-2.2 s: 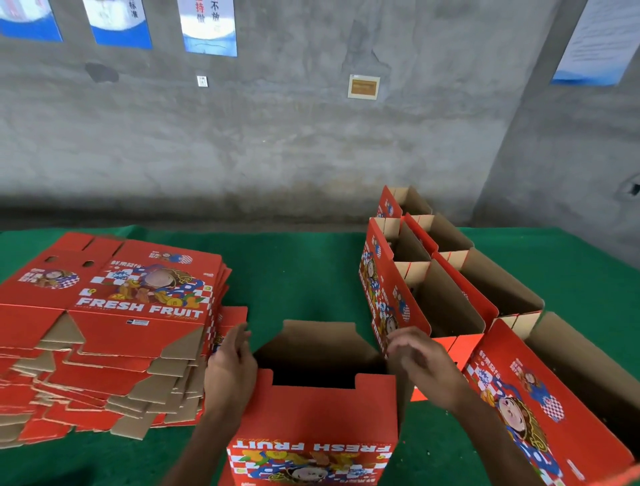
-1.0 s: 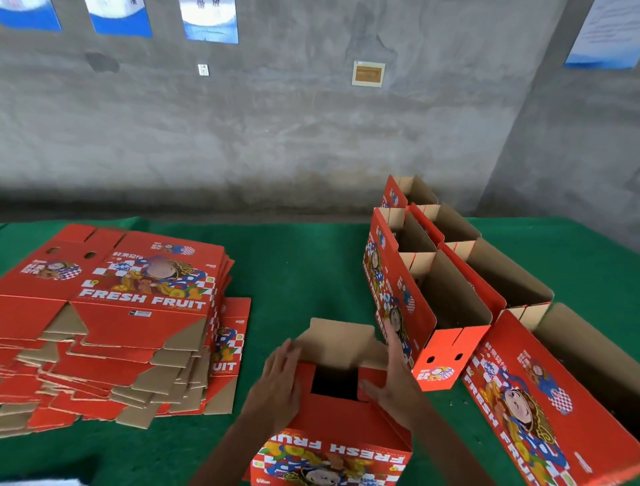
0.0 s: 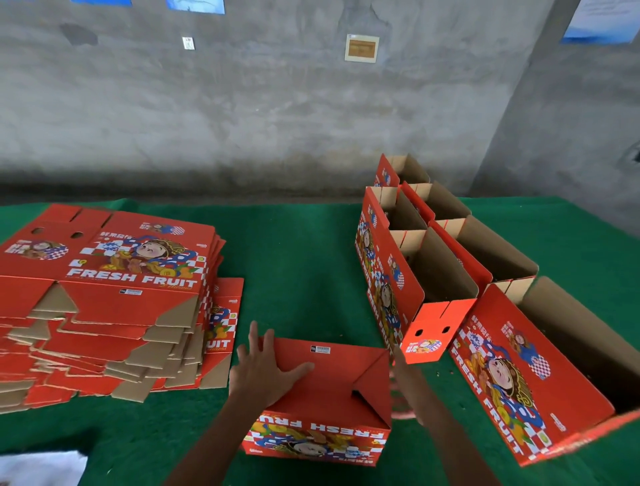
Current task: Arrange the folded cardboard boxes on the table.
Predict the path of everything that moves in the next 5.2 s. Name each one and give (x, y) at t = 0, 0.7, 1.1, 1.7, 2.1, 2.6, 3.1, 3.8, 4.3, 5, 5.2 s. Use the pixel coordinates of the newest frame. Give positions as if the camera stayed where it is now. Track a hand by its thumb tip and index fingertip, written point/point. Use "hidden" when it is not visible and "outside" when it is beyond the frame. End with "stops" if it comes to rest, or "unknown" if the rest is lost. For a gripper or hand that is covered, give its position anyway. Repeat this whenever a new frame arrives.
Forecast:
red cardboard fruit box: (320, 401) (309, 410) (293, 386) (332, 321) (371, 366) (419, 432) (481, 449) (471, 365) (486, 367) stops
red cardboard fruit box: (110, 263) (110, 263) (110, 263) (110, 263) (110, 263) (110, 263) (110, 263) (110, 263) (110, 263) (131, 268) (133, 269)
left hand: (311, 363)/(270, 328) (350, 395)/(332, 344) (337, 338)/(330, 326) (292, 286)/(314, 295) (307, 353)/(341, 353) (399, 447)/(387, 424) outside/(450, 465) (467, 366)/(465, 354) (363, 331)/(365, 320) (116, 311)/(85, 289) (126, 314)/(91, 292)
right hand: (392, 347)/(381, 378) (382, 386)/(372, 437) (361, 363)/(359, 394) (332, 363)/(321, 334) (378, 467)/(360, 422) outside outside (504, 472)/(488, 432) (384, 385)/(385, 373) (169, 310)/(179, 297) (174, 312)/(182, 320)

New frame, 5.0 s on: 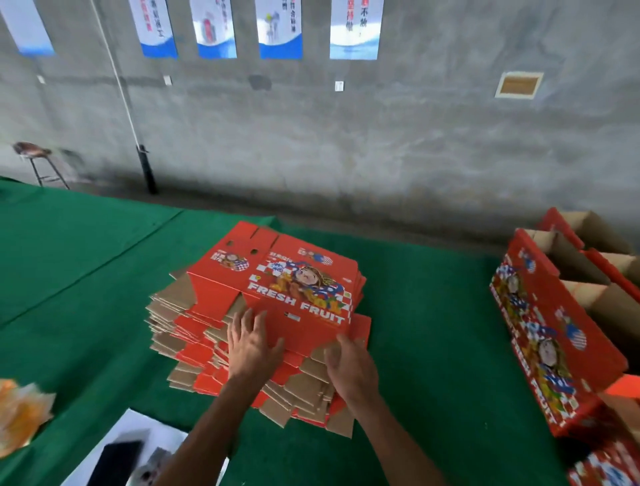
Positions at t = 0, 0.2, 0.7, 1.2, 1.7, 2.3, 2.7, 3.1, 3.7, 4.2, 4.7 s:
red cardboard fruit box: (280, 286) (280, 286) (369, 292) (512, 368) (512, 459) (505, 452) (491, 443) (494, 442) (495, 452) (490, 450) (487, 447)
left hand: (284, 335)/(263, 307) (291, 340)/(267, 310) (353, 342)/(367, 328) (478, 335)/(480, 332) (525, 360)/(509, 345) (502, 390)/(476, 345) (481, 393)/(485, 348) (463, 376)/(492, 330) (479, 367)/(472, 356) (503, 404)/(467, 345) (522, 417)/(459, 338)
right hand: (326, 346)/(333, 334) (328, 348)/(332, 358) (436, 339)/(457, 328) outside outside outside (607, 415)/(589, 401) (567, 420)/(600, 365) (579, 403)/(576, 400) (534, 416)/(573, 380) (586, 392)/(603, 398)

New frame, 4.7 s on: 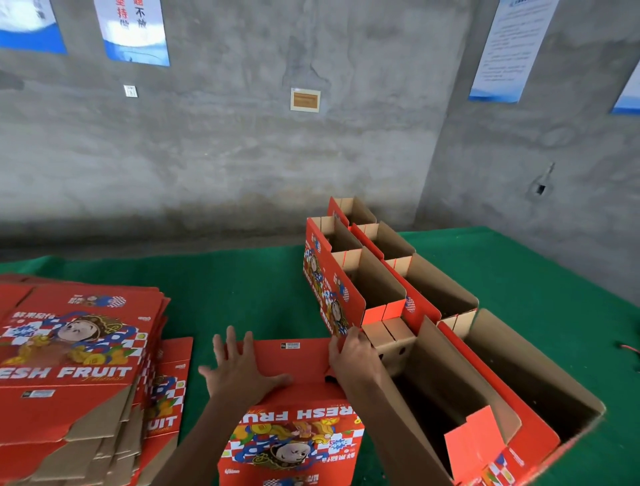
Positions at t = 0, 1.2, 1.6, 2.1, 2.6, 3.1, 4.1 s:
red cardboard fruit box: (440, 401) (440, 401) (440, 401) (440, 401) (440, 401) (440, 401) (425, 416)
red cardboard fruit box: (292, 411) (261, 426) (252, 402) (297, 365) (322, 377) (322, 382) (322, 406)
left hand: (295, 374)/(247, 328) (238, 371)/(219, 357) (215, 352)/(212, 364) (262, 355)/(271, 348) (320, 374)/(298, 358) (313, 374)/(300, 350) (336, 449)/(331, 433)
right hand: (334, 334)/(348, 333) (331, 361)/(334, 413) (318, 353)/(320, 379) (292, 416)/(286, 385) (326, 460)/(317, 424) (369, 452)/(362, 452) outside/(461, 473)

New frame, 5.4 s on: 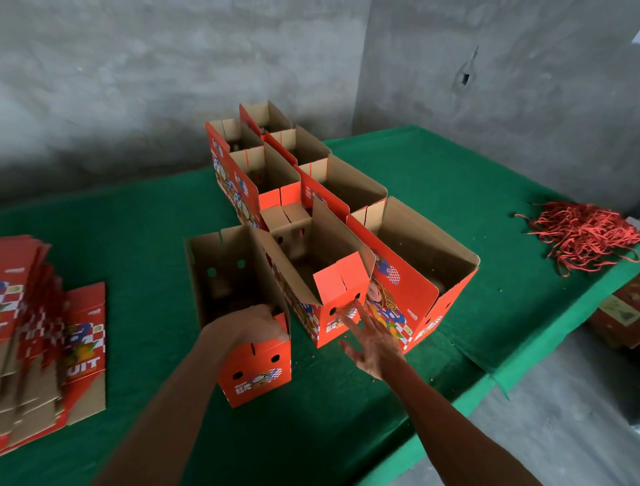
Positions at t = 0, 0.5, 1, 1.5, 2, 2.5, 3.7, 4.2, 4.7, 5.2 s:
red cardboard fruit box: (315, 276) (305, 264) (310, 255) (309, 259) (305, 260) (304, 260) (294, 244) (290, 238) (283, 229) (283, 229)
red cardboard fruit box: (240, 311) (242, 311) (253, 304) (253, 304) (253, 304) (253, 304) (253, 304) (249, 303) (240, 355) (340, 380)
red cardboard fruit box: (263, 185) (259, 176) (256, 172) stops
left hand: (287, 341)/(281, 331) (288, 338)/(289, 323) (307, 249)/(268, 231) (281, 213)/(272, 209) (282, 213)/(272, 209) (293, 193)/(283, 203) (286, 217)/(274, 206) (226, 273)/(187, 246) (214, 325)/(174, 295) (315, 342)/(278, 298)
right hand: (340, 340)/(339, 307) (332, 326)/(329, 297) (342, 302)/(334, 291) (339, 323)/(329, 294) (341, 317)/(330, 294) (340, 325)/(329, 299) (325, 313)/(317, 278) (298, 267)/(283, 287) (286, 307)/(277, 305) (396, 319)/(386, 322)

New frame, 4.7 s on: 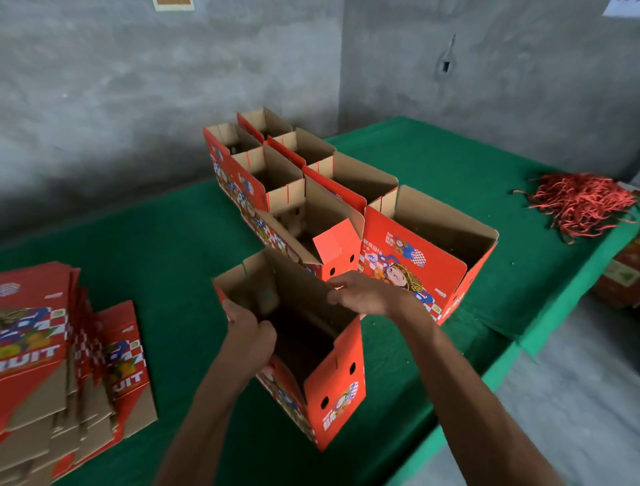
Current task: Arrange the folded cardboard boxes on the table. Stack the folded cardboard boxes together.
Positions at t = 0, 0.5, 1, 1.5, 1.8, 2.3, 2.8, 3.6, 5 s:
red cardboard fruit box: (295, 346) (397, 355) (397, 278) (413, 260) (352, 243) stops
red cardboard fruit box: (30, 336) (30, 336) (30, 336) (30, 336) (30, 336) (30, 336) outside (184, 287) (238, 357)
left hand: (266, 321)/(222, 298) (368, 322)/(323, 288) (390, 279)/(342, 256) (381, 270)/(351, 250) (247, 262)/(230, 248) outside outside (38, 236)/(42, 236) (118, 363)/(151, 362)
right hand: (329, 296)/(318, 296) (437, 293)/(426, 298) (426, 264)/(408, 256) (397, 226)/(392, 217) (269, 227)/(265, 211) (22, 368)/(30, 342) (56, 368)/(73, 362) (256, 246)/(231, 221) (282, 309)/(301, 315)

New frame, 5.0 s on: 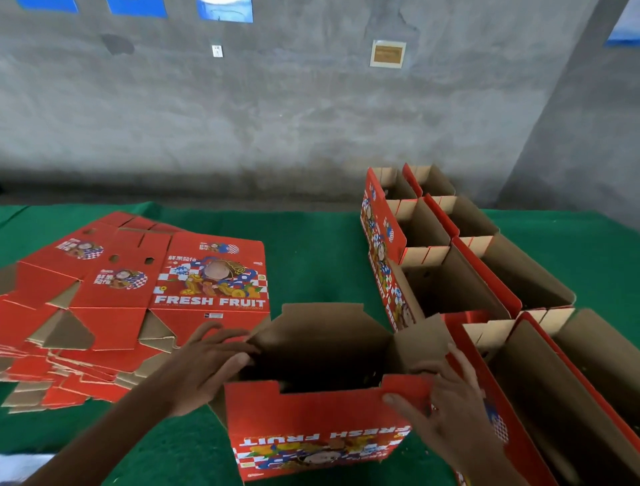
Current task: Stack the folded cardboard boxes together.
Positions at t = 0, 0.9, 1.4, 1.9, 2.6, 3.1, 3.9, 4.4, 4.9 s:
red cardboard fruit box: (320, 396) (323, 376) (317, 376) (316, 367) (321, 378) (322, 379) (325, 387) (326, 402) (298, 387)
left hand: (243, 353)/(259, 361) (269, 370)/(283, 312) (251, 344)/(223, 293) (271, 342)/(279, 322) (292, 327)/(268, 301) (296, 323)/(269, 309) (351, 358)/(329, 320) (366, 376)/(350, 336) (349, 318)/(329, 316)
right hand: (390, 389)/(401, 401) (387, 366)/(428, 323) (361, 347)/(364, 322) (354, 318)/(370, 280) (335, 325)/(356, 316) (354, 298)/(378, 307) (382, 334)/(380, 371) (394, 367)/(392, 404) (362, 333)/(361, 360)

